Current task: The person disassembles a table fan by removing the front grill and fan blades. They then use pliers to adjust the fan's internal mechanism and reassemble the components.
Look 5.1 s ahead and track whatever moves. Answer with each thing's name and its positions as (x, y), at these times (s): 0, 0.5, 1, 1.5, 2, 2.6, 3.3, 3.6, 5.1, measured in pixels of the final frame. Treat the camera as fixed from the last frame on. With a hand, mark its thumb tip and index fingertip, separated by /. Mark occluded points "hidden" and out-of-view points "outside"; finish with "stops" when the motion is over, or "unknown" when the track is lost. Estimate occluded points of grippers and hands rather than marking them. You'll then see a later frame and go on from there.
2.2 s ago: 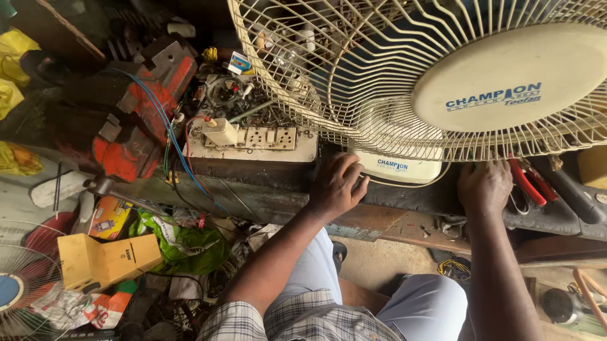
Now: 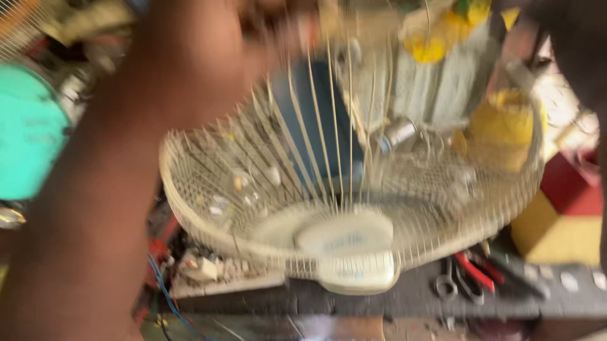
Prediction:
cream wire front fan grill: (343, 230) (358, 213) (355, 234) (370, 229) (373, 224) (370, 230) (372, 229) stops
green-handled screwdriver: hidden (432, 79) (424, 104) (451, 126) (465, 108) (462, 92) (457, 85) (457, 74) (472, 76)
left hand: (301, 45)/(292, 29) (307, 84)/(318, 43) (301, 99)/(304, 58) (295, 83)/(277, 41) (279, 72)/(281, 60) (293, 72)/(292, 66) (293, 63)/(291, 64) (296, 64)/(295, 61) (302, 61)/(302, 57)
right hand: (502, 20)/(495, 18) (461, 89)/(461, 67) (453, 114)/(453, 82) (491, 130)/(503, 105) (505, 99)/(518, 78) (497, 102)/(511, 59) (483, 90)/(476, 51) (475, 81)/(478, 37) (496, 79)/(509, 47)

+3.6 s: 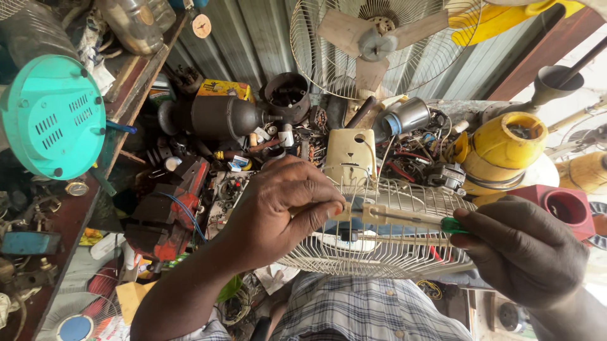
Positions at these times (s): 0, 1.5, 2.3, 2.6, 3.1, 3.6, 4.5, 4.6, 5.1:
green-handled screwdriver: (446, 224) (455, 226) (460, 225) (460, 223) (463, 228) (464, 228) (460, 222) (460, 222) (491, 210)
right hand: (455, 232)/(468, 209) (468, 237)/(484, 221) (468, 236)/(485, 221) (487, 224)/(492, 202) (479, 243)/(495, 227) (489, 229)/(491, 210) (473, 230)/(484, 210) (468, 229)/(481, 214) (486, 210)/(494, 187)

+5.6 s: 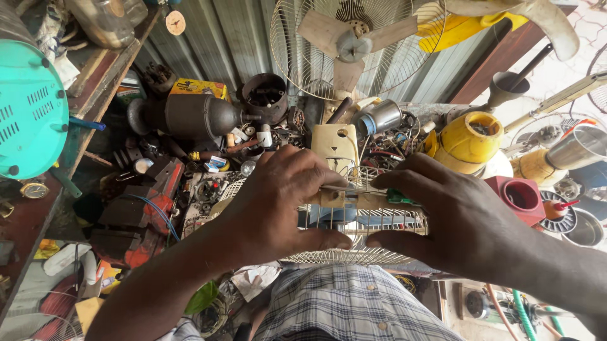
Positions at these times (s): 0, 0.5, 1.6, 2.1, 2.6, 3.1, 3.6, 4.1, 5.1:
cream wire front fan grill: (353, 244) (357, 244) (356, 244) (354, 243) (364, 246) (349, 240) (344, 241) (360, 252) (344, 320)
green-handled screwdriver: (394, 196) (394, 181) (407, 205) (399, 223) (401, 233) (396, 248) (404, 243) (404, 236) hidden
left hand: (345, 253)/(340, 187) (355, 244)/(341, 176) (354, 245)/(343, 193) (347, 259)/(343, 189) (352, 234)/(346, 215) (335, 227)/(333, 206) (339, 236)/(327, 208) (348, 254)/(330, 224) (284, 326)/(279, 286)
right hand: (379, 241)/(380, 188) (374, 216)/(388, 187) (386, 234)/(391, 191) (372, 249)/(385, 193) (388, 237)/(392, 210) (371, 240)/(385, 207) (376, 246)/(384, 206) (390, 250)/(386, 230) (405, 263)/(415, 239)

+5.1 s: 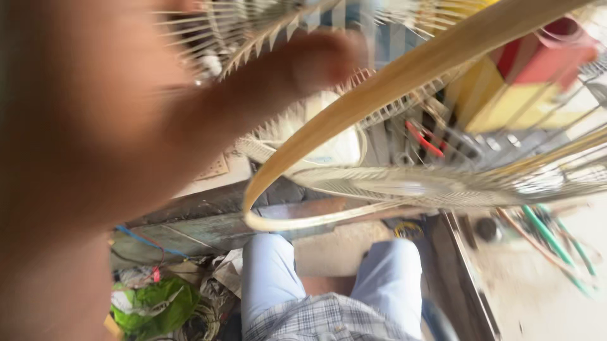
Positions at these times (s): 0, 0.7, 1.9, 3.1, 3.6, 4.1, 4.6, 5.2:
cream wire front fan grill: (408, 185) outside hidden hidden hidden hidden hidden hidden
green-handled screwdriver: hidden outside hidden (368, 119) stops
cream table fan body with rear guard: (318, 118) (318, 118) (318, 118) outside outside outside outside outside
blue three-blade fan propeller: (379, 38) (379, 38) (379, 38) (379, 38) (379, 38) (379, 38) (379, 38) outside
black blade cap nut: hidden hidden (322, 13) (322, 13) (322, 13) (322, 13) (322, 13) (337, 22)
left hand: (305, 166)/(267, 49) (264, 256)/(280, 203) (311, 198)/(303, 174) (297, 87)/(280, 59) (310, 99)/(300, 67) (296, 105)/(280, 78) (290, 166)/(281, 139) (315, 32)/outside
right hand: (468, 90)/(471, 53) outside (498, 268)/(513, 261) (379, 113)/(383, 107) (370, 108)/(364, 106) (375, 105)/(369, 102) (383, 97)/(411, 75) (329, 49)/(358, 11)

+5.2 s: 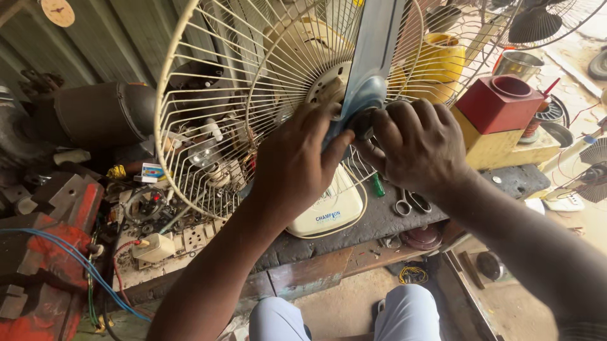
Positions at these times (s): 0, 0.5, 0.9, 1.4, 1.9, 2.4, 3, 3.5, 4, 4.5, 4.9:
cream table fan body with rear guard: (327, 87) (327, 87) (327, 87) (316, 98) (326, 90) (319, 90) (320, 89) (322, 91) (316, 94) (310, 102) (314, 107)
blue three-blade fan propeller: (360, 104) (358, 102) (359, 101) (356, 94) (364, 94) (367, 90) (366, 87) (367, 93) (365, 91) (360, 99) (359, 99)
black blade cap nut: (365, 122) (364, 122) (362, 123) (365, 114) (370, 114) (368, 114) (368, 111) (371, 111) (368, 111) (367, 117) (366, 116)
left hand: (349, 131)/(334, 107) (346, 126)/(337, 127) (344, 127)/(338, 127) (346, 128)/(340, 131) (343, 131)/(341, 117) (345, 128)/(348, 110) (346, 123)/(348, 106) (348, 124)/(349, 113) (345, 129)/(348, 119) (343, 131)/(343, 125) (341, 133)/(340, 129)
right hand: (354, 138)/(379, 112) (348, 135)/(386, 125) (345, 133)/(388, 131) (356, 115)/(382, 116) (355, 113)/(383, 110) (377, 99)/(386, 115) (378, 92)/(382, 111) (364, 130)/(386, 108) (369, 106)/(379, 123) (374, 163)/(397, 140) (363, 159)/(396, 127)

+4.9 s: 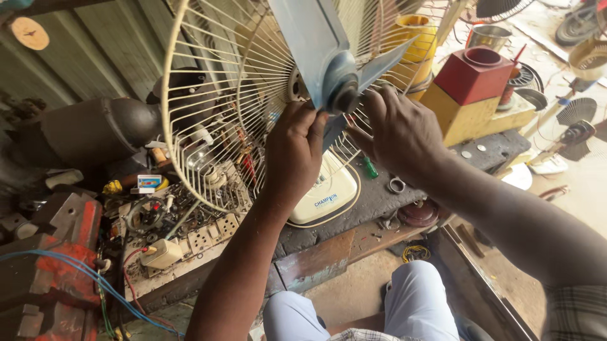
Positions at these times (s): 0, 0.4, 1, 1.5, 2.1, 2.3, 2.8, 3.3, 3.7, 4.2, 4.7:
cream table fan body with rear guard: (294, 85) (289, 99) stops
right hand: (349, 139)/(375, 104) (345, 123)/(365, 93) (345, 126)/(377, 95) (338, 124)/(361, 111) (339, 106)/(354, 91) (348, 95)/(357, 110) (346, 116)/(351, 93) (343, 97)/(357, 86) (347, 115)/(362, 96) (343, 103)/(351, 93) (357, 92)/(374, 110)

